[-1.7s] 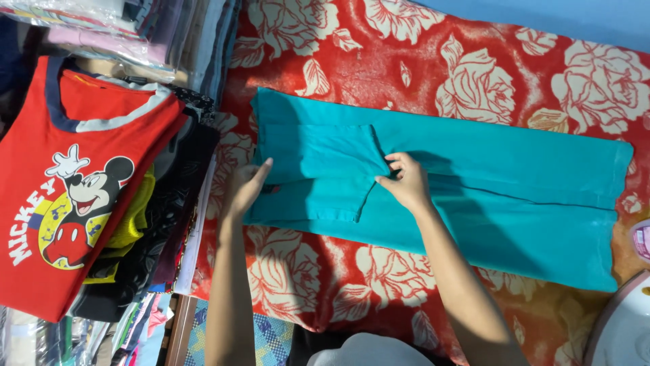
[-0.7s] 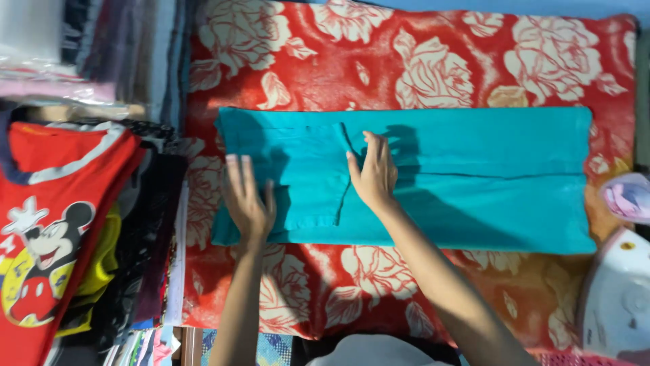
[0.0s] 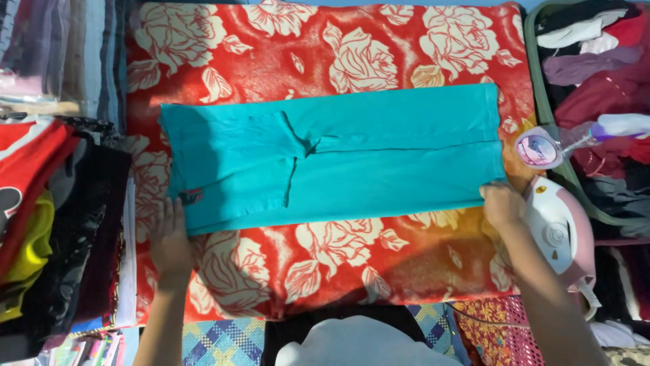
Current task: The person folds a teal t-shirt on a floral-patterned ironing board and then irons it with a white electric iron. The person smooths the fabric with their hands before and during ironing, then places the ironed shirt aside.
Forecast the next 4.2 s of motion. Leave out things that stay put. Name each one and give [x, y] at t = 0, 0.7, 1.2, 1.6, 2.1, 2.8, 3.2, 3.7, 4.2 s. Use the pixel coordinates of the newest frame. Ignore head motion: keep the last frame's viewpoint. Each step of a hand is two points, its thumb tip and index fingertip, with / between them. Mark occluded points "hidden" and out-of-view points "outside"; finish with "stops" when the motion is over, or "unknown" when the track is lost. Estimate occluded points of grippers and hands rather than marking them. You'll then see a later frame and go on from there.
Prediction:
teal t-shirt: [337, 158] [329, 175] [334, 179] [343, 180] [346, 176] [330, 181] [333, 187] stops
left hand: [179, 227]/[178, 201] [292, 189]/[294, 159] [211, 189]/[220, 157] [200, 178]/[211, 157] [186, 195]/[189, 162] [172, 127]/[165, 129] [250, 151]/[240, 128] [336, 172]/[321, 145] [449, 228]/[436, 186]
right hand: [486, 197]/[484, 198] [466, 174]/[473, 160] [470, 140]/[465, 135] [506, 152]/[498, 151] [505, 167]/[490, 152] [454, 94]/[465, 101] [377, 142]/[376, 117] [423, 163]/[427, 133] [480, 214]/[509, 193]

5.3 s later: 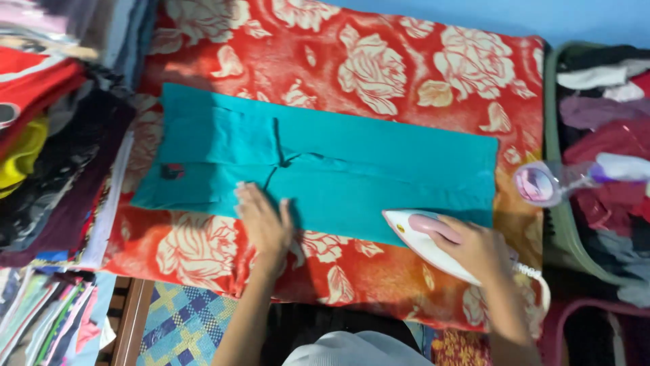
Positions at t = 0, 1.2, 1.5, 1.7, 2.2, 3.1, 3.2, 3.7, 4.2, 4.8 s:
white and pink electric iron: [447, 244] [329, 234] [324, 231] [318, 233] [419, 247] [407, 232] [394, 226] [376, 228] [424, 176] [385, 167]
left hand: [287, 201]/[251, 184] [139, 212]/[131, 217] [138, 214]/[124, 213] [189, 206]/[174, 195] [319, 229]/[327, 200] [337, 227]/[318, 195] [326, 223]/[311, 193] [281, 161]/[276, 136] [284, 157]/[270, 132] [285, 160]/[265, 130]
right hand: [435, 237]/[441, 219] [308, 238]/[313, 216] [303, 234]/[308, 212] [292, 247]/[297, 222] [406, 228]/[421, 242] [374, 219]/[399, 219] [362, 201]/[384, 201] [351, 228]/[362, 206] [397, 167]/[405, 163] [361, 151]/[376, 155]

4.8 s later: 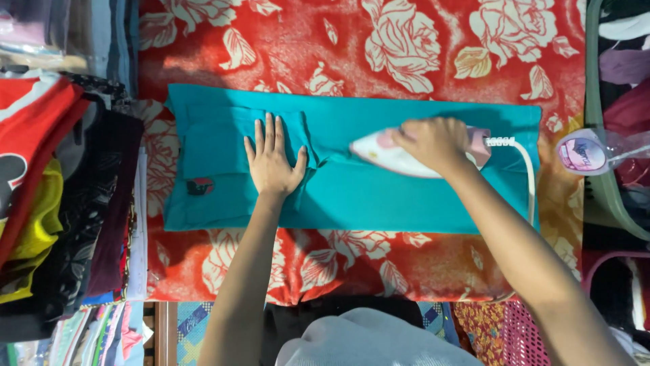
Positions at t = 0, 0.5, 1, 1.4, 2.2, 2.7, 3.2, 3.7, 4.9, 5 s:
white and pink electric iron: [419, 149] [389, 148] [380, 142] [366, 147] [517, 150] [462, 130] [362, 114] [257, 99] [320, 133] [299, 180]
left hand: [305, 150]/[279, 118] [298, 148]/[277, 118] [296, 147]/[277, 117] [297, 147]/[277, 117] [301, 146]/[283, 116] [299, 149]/[279, 119] [290, 148]/[269, 118] [236, 157]/[190, 140] [171, 237]/[131, 231] [159, 242]/[133, 240]
right hand: [395, 136]/[410, 138] [359, 132]/[365, 128] [352, 118]/[360, 116] [337, 131]/[336, 108] [500, 118]/[508, 104] [435, 115]/[443, 95] [332, 111]/[336, 92] [222, 103]/[223, 83] [293, 105]/[301, 86] [283, 167]/[285, 137]

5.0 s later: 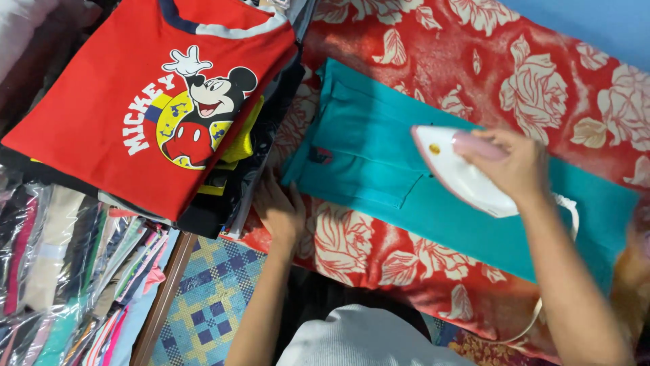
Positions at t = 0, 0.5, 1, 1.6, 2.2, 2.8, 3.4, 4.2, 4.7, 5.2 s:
white and pink electric iron: [472, 170] [371, 202] [355, 193] [488, 226] [546, 253] [623, 310] [546, 248] [610, 315] [604, 316] [605, 315]
left hand: [296, 184]/[274, 175] [281, 185]/[276, 181] [265, 187]/[267, 189] [377, 183]/[377, 165] [424, 207]/[416, 173] [429, 204]/[422, 170] [421, 202]/[418, 171] [426, 204]/[421, 172] [421, 213]/[407, 179] [373, 169]/[353, 137]
right hand: [463, 155]/[475, 131] [335, 192]/[343, 173] [304, 200]/[318, 183] [454, 227]/[456, 204] [509, 229]/[517, 221] [604, 272]/[611, 274] [517, 212]/[518, 209] [646, 283]/[646, 300] [647, 287]/outside [633, 277]/[631, 286]

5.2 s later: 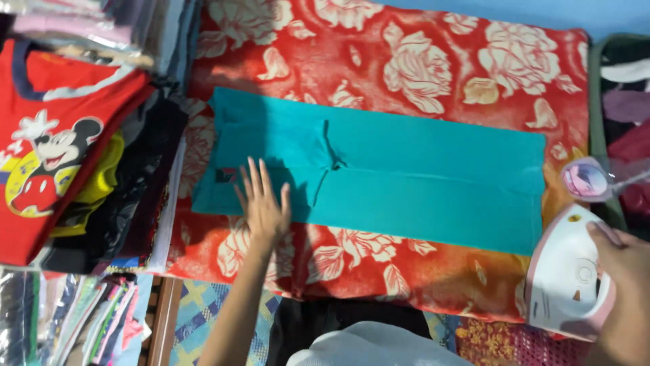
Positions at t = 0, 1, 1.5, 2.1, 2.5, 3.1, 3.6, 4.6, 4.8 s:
teal t-shirt: [372, 171] [372, 171] [372, 171] [372, 171] [372, 171] [372, 171] [372, 171] [324, 172] [290, 173]
white and pink electric iron: [574, 272] [256, 133] [270, 137] [259, 158] [342, 171] [553, 289] [562, 259] stops
left hand: [287, 185]/[259, 161] [256, 184]/[235, 161] [241, 175]/[224, 158] [235, 181]/[220, 156] [244, 178]/[227, 157] [370, 230]/[358, 194] [487, 266]/[496, 230] [384, 148]/[393, 141] [286, 150]/[290, 139]
right hand: [592, 224]/[597, 234] [232, 126]/[239, 114] [248, 120]/[261, 108] [242, 130]/[246, 117] [335, 134]/[341, 121] [585, 260]/[581, 257] [567, 199]/[577, 191] [394, 161]/[384, 136] [268, 157]/[266, 121]

